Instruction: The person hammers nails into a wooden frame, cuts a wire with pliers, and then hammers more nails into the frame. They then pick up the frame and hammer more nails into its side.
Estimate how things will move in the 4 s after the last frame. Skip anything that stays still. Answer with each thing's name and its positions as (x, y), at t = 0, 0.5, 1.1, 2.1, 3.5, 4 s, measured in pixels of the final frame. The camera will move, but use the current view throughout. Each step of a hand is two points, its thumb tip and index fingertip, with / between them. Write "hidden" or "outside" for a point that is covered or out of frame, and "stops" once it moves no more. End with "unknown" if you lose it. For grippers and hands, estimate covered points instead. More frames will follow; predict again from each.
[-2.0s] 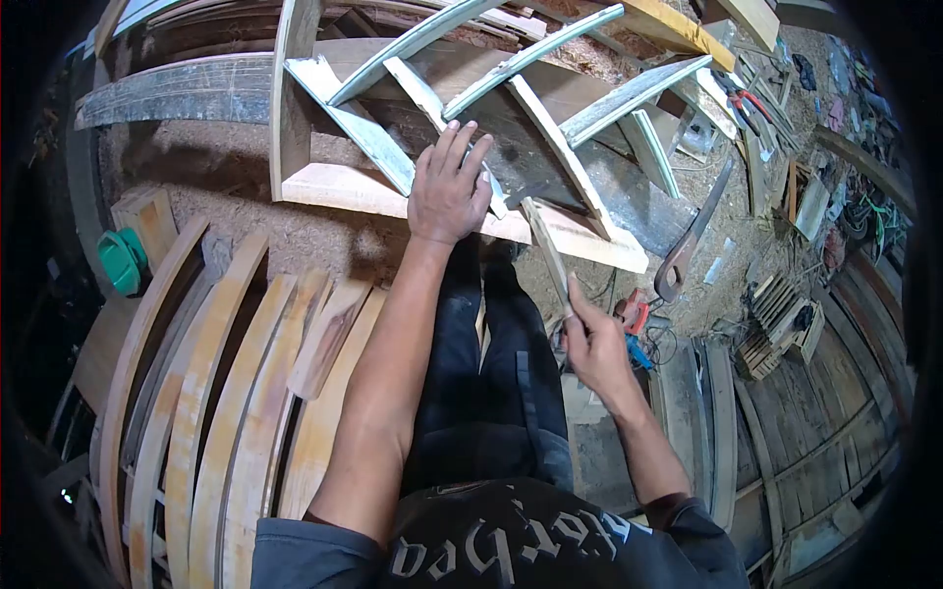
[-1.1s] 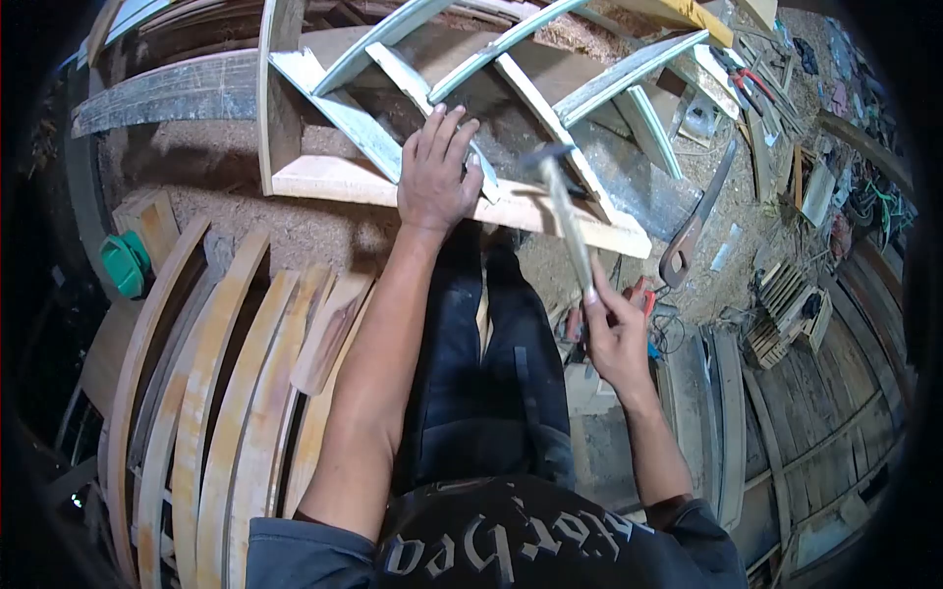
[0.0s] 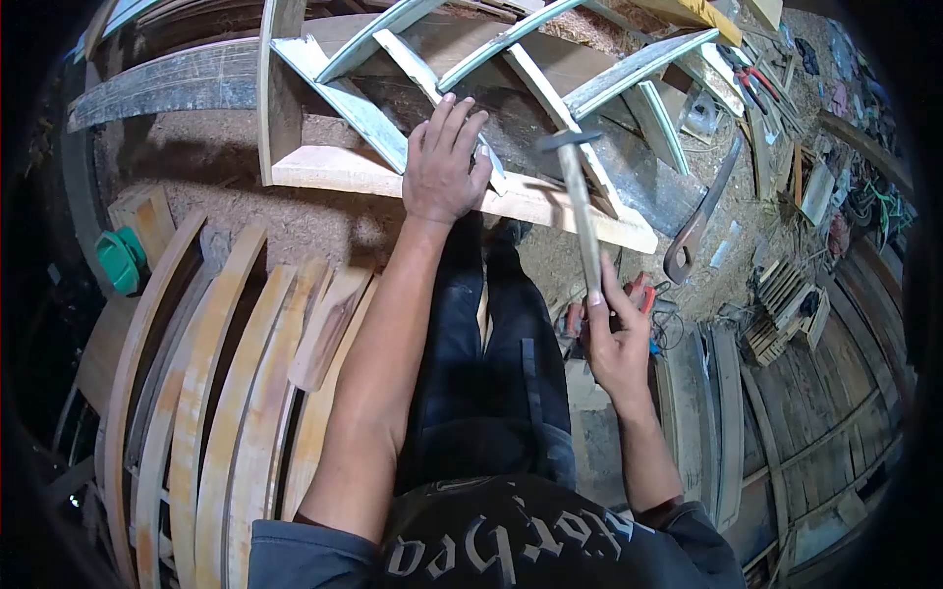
hammer with wooden handle: (582, 214) (546, 240) (556, 238) (555, 232) (703, 231) (698, 213)
wooden frame with herringbone slats: (474, 77) (474, 77) (474, 77) (474, 77) (498, 58) (491, 61)
left hand: (480, 150)/(483, 111) (482, 150)/(485, 111) (481, 147)/(484, 112) (480, 144)/(481, 110) (541, 68)/(535, 48) (578, 16)/outside
right hand: (591, 297)/(600, 256) (563, 311)/(567, 273) (571, 308)/(574, 270) (570, 308)/(578, 265) (650, 239)/(654, 253) (647, 230)/(656, 249)

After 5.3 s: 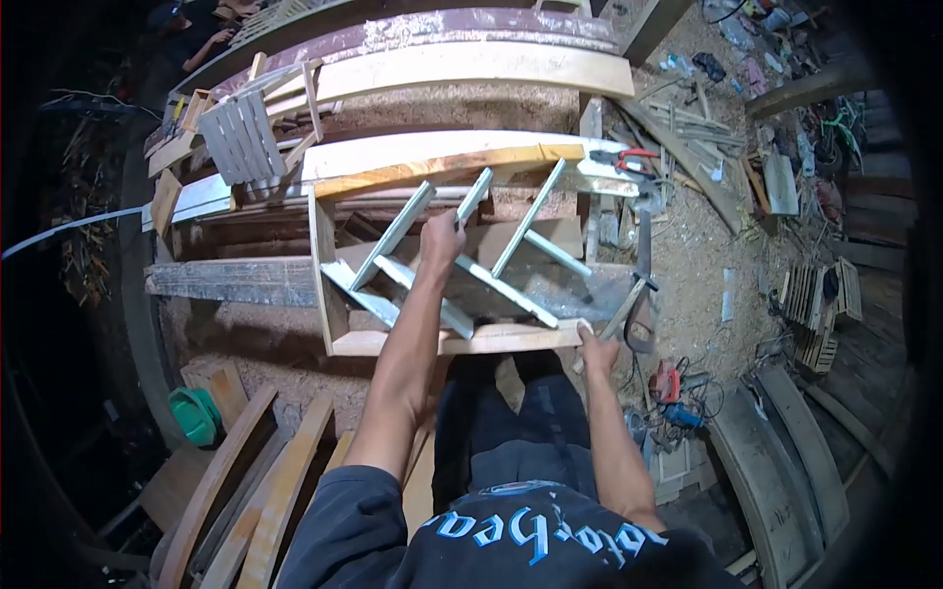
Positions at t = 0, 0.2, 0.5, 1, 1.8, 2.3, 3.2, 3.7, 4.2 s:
hammer with wooden handle: (625, 309) (627, 315) (667, 343) hidden (748, 486) (778, 533) (789, 410) (781, 431) (800, 492)
wooden frame with herringbone slats: (454, 256) (454, 260) (446, 264) (400, 263) (374, 425) (398, 388) (399, 390) (383, 387) (368, 440)
left hand: (461, 218)/(459, 217) (458, 225)/(454, 224) (421, 244)/(417, 229) (340, 313)/(343, 307) (185, 364)/(213, 321) (142, 336)/(141, 258) (247, 402)/(222, 349) (254, 384)/(221, 329) (353, 517)/(224, 415)
right hand: (582, 324)/(594, 333) (581, 336)/(595, 343) (614, 358)/(628, 360) (744, 435)/(790, 391) (641, 505)/(714, 495) (676, 527)/(687, 508) (653, 438)/(675, 412) (657, 442)/(683, 404) (708, 523)/(739, 454)

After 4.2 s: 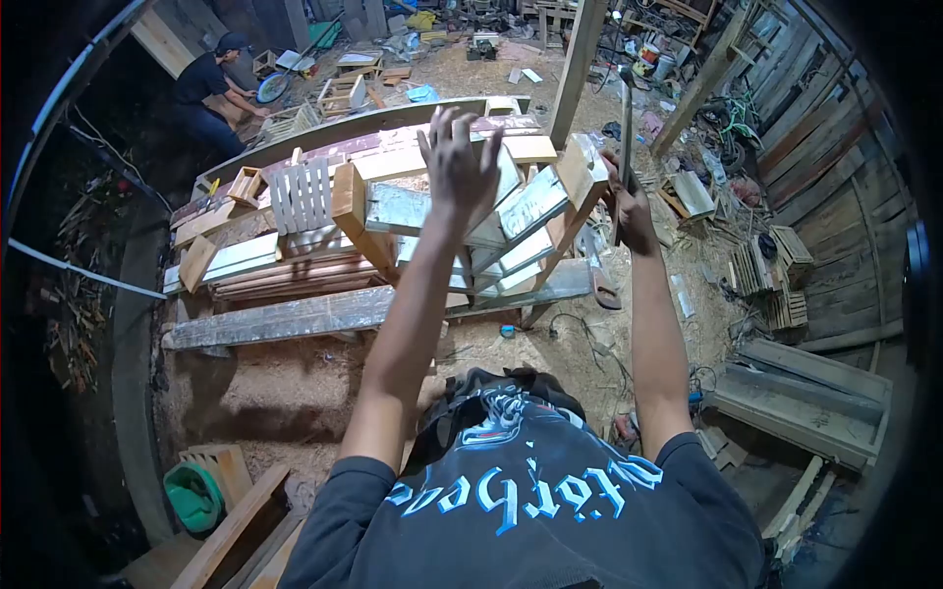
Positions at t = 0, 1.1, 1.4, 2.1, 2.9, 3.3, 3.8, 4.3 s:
hammer with wooden handle: (625, 140) (611, 110) (565, 128) (511, 100) (473, 140) (457, 162) (520, 178) (531, 130)
wooden frame with herringbone slats: (471, 221) (477, 221) (460, 225) (451, 229) (445, 237) (443, 239) (444, 239) (454, 231)
left hand: (499, 139)/(470, 122) (397, 113)/(399, 113) (309, 158)/(318, 157) (343, 182)/(341, 164) (380, 210)/(342, 171) (375, 211)/(337, 167) (375, 213)/(337, 167) (374, 210)/(352, 182)
right hand: (610, 169)/(602, 155) (604, 154)/(613, 154) (562, 187)/(561, 194) (530, 170)/(532, 187) (480, 185)/(485, 197) (493, 206)/(508, 215) (519, 194)/(529, 207) (560, 182)/(567, 204)

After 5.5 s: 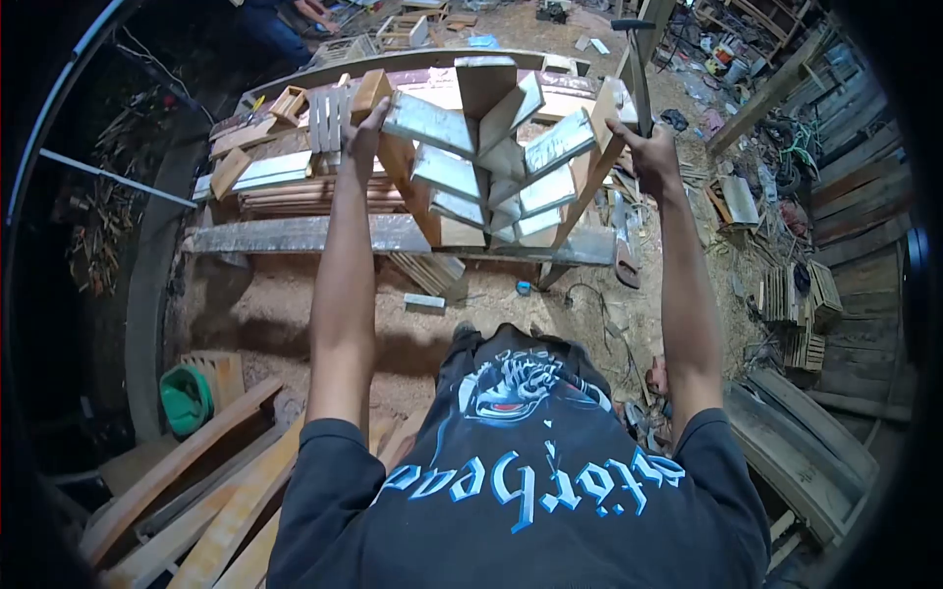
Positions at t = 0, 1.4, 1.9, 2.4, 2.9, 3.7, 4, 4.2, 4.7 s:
hammer with wooden handle: (638, 81) (593, 57) (547, 58) (553, 100) (559, 157) (512, 263) (521, 267) (517, 251) (524, 291)
wooden frame with herringbone slats: (489, 162) (493, 133) (495, 139) (503, 182) (499, 170) stops
left hand: (387, 99)/(382, 92) (424, 115)/(402, 89) (436, 102)/(426, 88) (453, 125)/(449, 120) (466, 216)/(467, 200) (473, 212)/(472, 205) (473, 211)/(474, 205) (476, 216)/(476, 202) (494, 239)/(500, 215)
right hand: (610, 117)/(618, 134) (567, 83)/(588, 93) (549, 77)/(562, 79) (549, 112)/(564, 115) (556, 180)/(564, 188) (539, 275)/(547, 270) (545, 258)/(559, 253) (542, 255)/(556, 252) (543, 303)/(558, 305)

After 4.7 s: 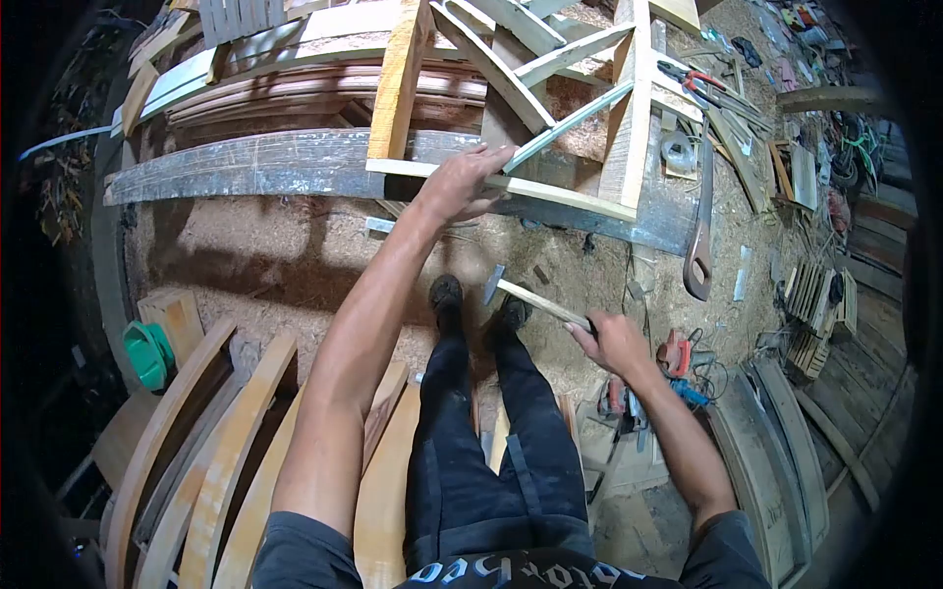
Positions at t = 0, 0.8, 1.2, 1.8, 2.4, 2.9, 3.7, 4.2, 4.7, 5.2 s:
hammer with wooden handle: (542, 303) (607, 339) (679, 362) (706, 214) (655, 221) stops
left hand: (499, 195)/(516, 151) (440, 388)/(442, 350) (384, 315)/(364, 317) (669, 269)/(652, 263) (642, 234)/(634, 213) (651, 222)/(640, 208) (693, 201)/(685, 185) (751, 194)/(746, 180) (736, 176)/(731, 172) (674, 156)/(672, 146)
right hand: (571, 328)/(592, 327) (585, 397)/(595, 386) (651, 400)/(631, 414) (703, 256)/(704, 260) (649, 245)/(658, 249) (655, 232)/(665, 230) (728, 210)/(727, 209) (762, 215)/(759, 215) (748, 192)/(748, 186) (679, 149)/(676, 147)

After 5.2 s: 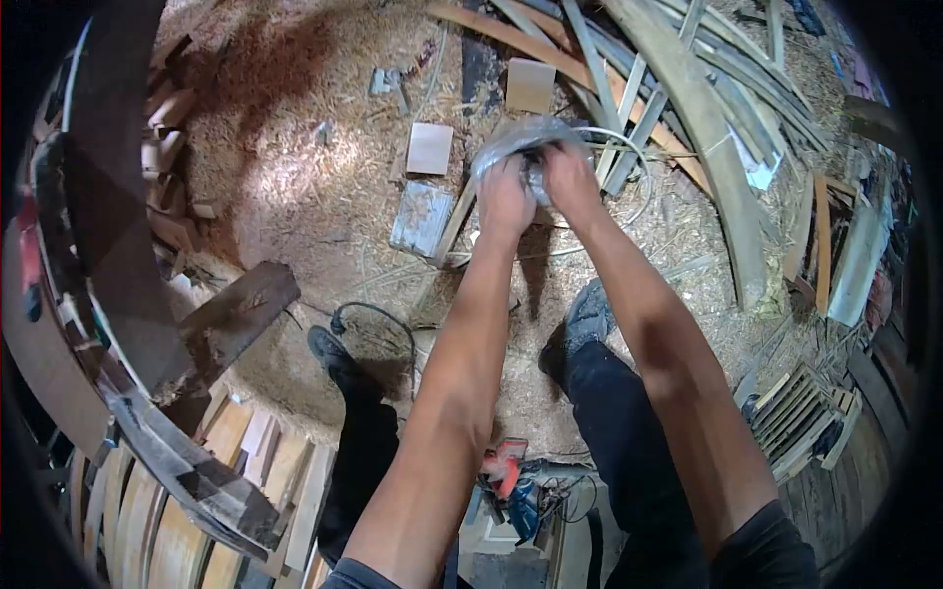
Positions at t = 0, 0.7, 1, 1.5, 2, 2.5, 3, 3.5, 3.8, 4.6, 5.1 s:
hammer with wooden handle: (152, 468) (152, 468) (152, 468) (152, 468) (152, 468) (152, 468) (152, 468) (152, 468) (150, 466) (166, 495) (157, 516)
small bunch of nails: hidden hidden hidden (523, 160) (533, 206) (506, 401) outside (160, 532) (146, 525) (114, 476) (66, 455)
left hand: (522, 179)/(524, 153) (522, 160)/(518, 151) (509, 171)/(513, 148) (515, 166)/(515, 153) (513, 223)/(507, 203) (458, 394)/(467, 327) outside/(148, 586) (159, 535)/(160, 529) (147, 528)/(146, 522) (115, 481)/(116, 476) (70, 463)/(61, 450)
right hand: (545, 161)/(542, 154) (557, 158)/(553, 150) (553, 165)/(554, 156) (543, 154)/(547, 149) (562, 185)/(558, 186) (532, 460)/(536, 414) outside (159, 540)/(172, 538) (152, 505)/(168, 506) (157, 510)/(181, 511) (146, 526)/(160, 524)

